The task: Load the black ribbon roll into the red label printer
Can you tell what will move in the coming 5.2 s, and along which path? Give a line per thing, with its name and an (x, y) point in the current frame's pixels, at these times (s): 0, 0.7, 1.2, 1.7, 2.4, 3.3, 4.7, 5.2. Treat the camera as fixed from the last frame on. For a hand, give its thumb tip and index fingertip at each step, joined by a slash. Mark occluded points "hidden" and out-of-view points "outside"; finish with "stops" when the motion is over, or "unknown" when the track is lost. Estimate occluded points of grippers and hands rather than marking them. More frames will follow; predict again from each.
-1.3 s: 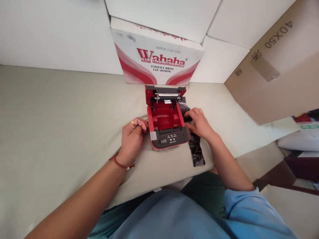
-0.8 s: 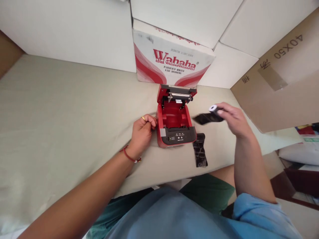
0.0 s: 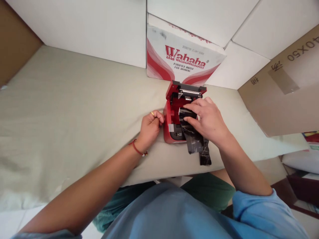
black ribbon roll: (188, 114) (180, 113) (179, 117) (179, 117) (179, 117) (179, 117) (179, 117) (182, 116)
red and black label printer lid: (186, 90) (186, 90) (186, 90) (186, 90) (186, 93) (184, 109) (187, 91) (187, 91)
left hand: (160, 123)/(162, 123) (160, 123)/(161, 123) (160, 123)/(162, 124) (179, 143)/(193, 142) (181, 139)/(188, 140) (163, 121)/(175, 119) (172, 130)/(164, 98) (170, 131)/(166, 100)
right hand: (185, 116)/(180, 109) (182, 112)/(178, 110) (188, 141)/(181, 124) (187, 148)/(181, 131) (211, 84)/(195, 81) (199, 122)/(187, 119) (200, 139)/(190, 136) (188, 114)/(180, 110)

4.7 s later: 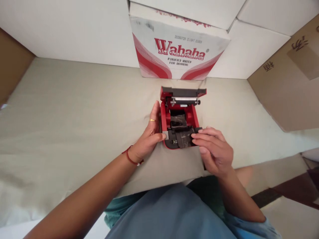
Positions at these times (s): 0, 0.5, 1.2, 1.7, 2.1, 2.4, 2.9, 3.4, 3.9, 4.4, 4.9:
black ribbon roll: (192, 164) (192, 164) (192, 164) (192, 164) (192, 164) (192, 164) (192, 164) (192, 164) (192, 164) (192, 164) (211, 144)
black ribbon roll: (178, 119) (181, 118) (179, 117) (179, 116) (181, 119) (182, 118) (182, 117) (181, 117) (184, 114) (224, 117) (215, 114)
left hand: (169, 138)/(159, 100) (168, 137)/(162, 103) (168, 133)/(163, 102) (168, 134)/(164, 102) (169, 135)/(165, 104) stops
right hand: (200, 148)/(188, 144) (187, 115)/(179, 111) (184, 114)/(181, 109) (184, 115)/(184, 112) (185, 118)/(185, 114) (187, 118)/(185, 113) (189, 118)/(184, 110) (189, 118)/(186, 112) (189, 118)/(184, 109) (225, 111)/(224, 114) (211, 132)/(205, 132)

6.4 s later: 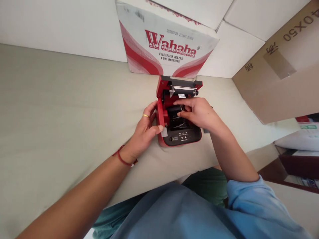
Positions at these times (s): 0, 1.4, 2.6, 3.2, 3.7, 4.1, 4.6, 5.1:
black ribbon roll: (176, 111) (177, 113) (175, 120) stops
red and black label printer lid: (179, 86) (179, 86) (179, 86) (179, 99) (178, 107) (179, 106) (181, 87) (181, 87)
left hand: (164, 128)/(159, 101) (163, 126)/(159, 102) (175, 145)/(190, 140) (175, 145)/(187, 143) (156, 128)/(167, 114) (159, 131)/(166, 117) (162, 129)/(153, 99) (165, 129)/(156, 100)
right hand: (179, 114)/(171, 105) (179, 114)/(173, 107) (202, 139)/(194, 127) (210, 98)/(191, 97) (199, 122)/(187, 116) (200, 127)/(187, 115) (203, 143)/(187, 136) (203, 143)/(189, 135)

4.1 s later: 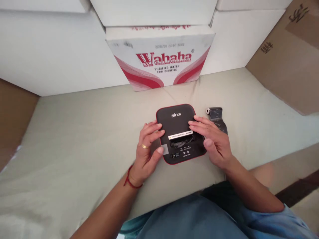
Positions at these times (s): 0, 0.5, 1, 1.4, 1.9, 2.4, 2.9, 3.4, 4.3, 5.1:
black ribbon roll: (178, 132) (178, 132) (178, 132) (178, 129) (179, 127) (216, 123) (207, 158) stops
black ribbon roll: (215, 114) (215, 114) (215, 114) (215, 114) (215, 114) (215, 114) (215, 114) (217, 118) (177, 122) (176, 128)
red and black label printer lid: (176, 120) (174, 101) stops
left hand: (161, 148)/(166, 133) (163, 147)/(153, 115) (166, 146)/(158, 115) (166, 146)/(159, 115) (166, 145)/(160, 116) (156, 139)/(153, 142) (117, 201)/(115, 221) (154, 175)/(165, 179) (185, 161)/(192, 150) (180, 159)/(189, 154)
right hand: (202, 141)/(186, 129) (207, 160)/(189, 151) (206, 161)/(190, 152) (184, 123)/(180, 124) (184, 127)/(181, 125) (218, 128)/(214, 122) (223, 106)/(221, 104) (214, 116)/(212, 113) (180, 121)/(174, 114) (201, 157)/(191, 152)

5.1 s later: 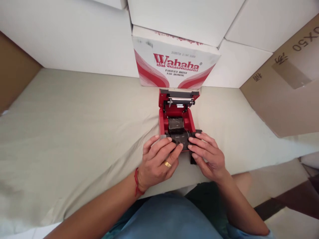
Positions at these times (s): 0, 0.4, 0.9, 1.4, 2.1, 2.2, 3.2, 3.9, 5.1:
black ribbon roll: (176, 123) (176, 123) (176, 123) (176, 123) (176, 123) (176, 123) (176, 123) (177, 122) (221, 128)
red and black label printer lid: (179, 98) (179, 98) (178, 110) (177, 116) (178, 118) (181, 98) stops
left hand: (173, 152)/(184, 147) (174, 152)/(184, 149) (174, 152)/(187, 152) (173, 153)/(184, 147) (161, 135)/(170, 130) (163, 138)/(165, 123) (166, 140)/(160, 110) stops
right hand: (193, 153)/(185, 145) (211, 126)/(203, 115) (211, 102)/(186, 106) (200, 128)/(185, 130) (200, 134)/(186, 131) (200, 148)/(184, 140) (188, 125)/(183, 130) (183, 121)/(178, 117) (222, 129)/(218, 125)

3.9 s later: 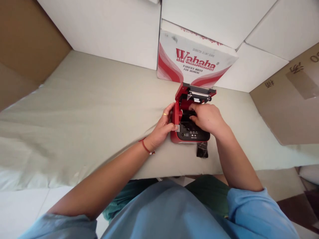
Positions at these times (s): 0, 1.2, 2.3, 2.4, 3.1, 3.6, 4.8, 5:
black ribbon roll: (202, 149) (202, 149) (202, 149) (210, 140) (216, 140) (189, 115) stops
black ribbon roll: (187, 116) (229, 126) hidden hidden hidden hidden (224, 129) (224, 129)
left hand: (178, 128)/(176, 103) (178, 128)/(177, 103) (177, 127)/(177, 104) (177, 127)/(177, 104) (178, 127)/(178, 103) (177, 128)/(177, 104) (180, 140)/(187, 126) (185, 148)/(203, 140)
right hand: (193, 116)/(189, 112) (231, 126)/(226, 123) (206, 130)/(202, 129) (206, 136)/(202, 132) (217, 141)/(206, 136) (193, 117)/(187, 111) (191, 154)/(188, 134) (199, 152)/(193, 133)

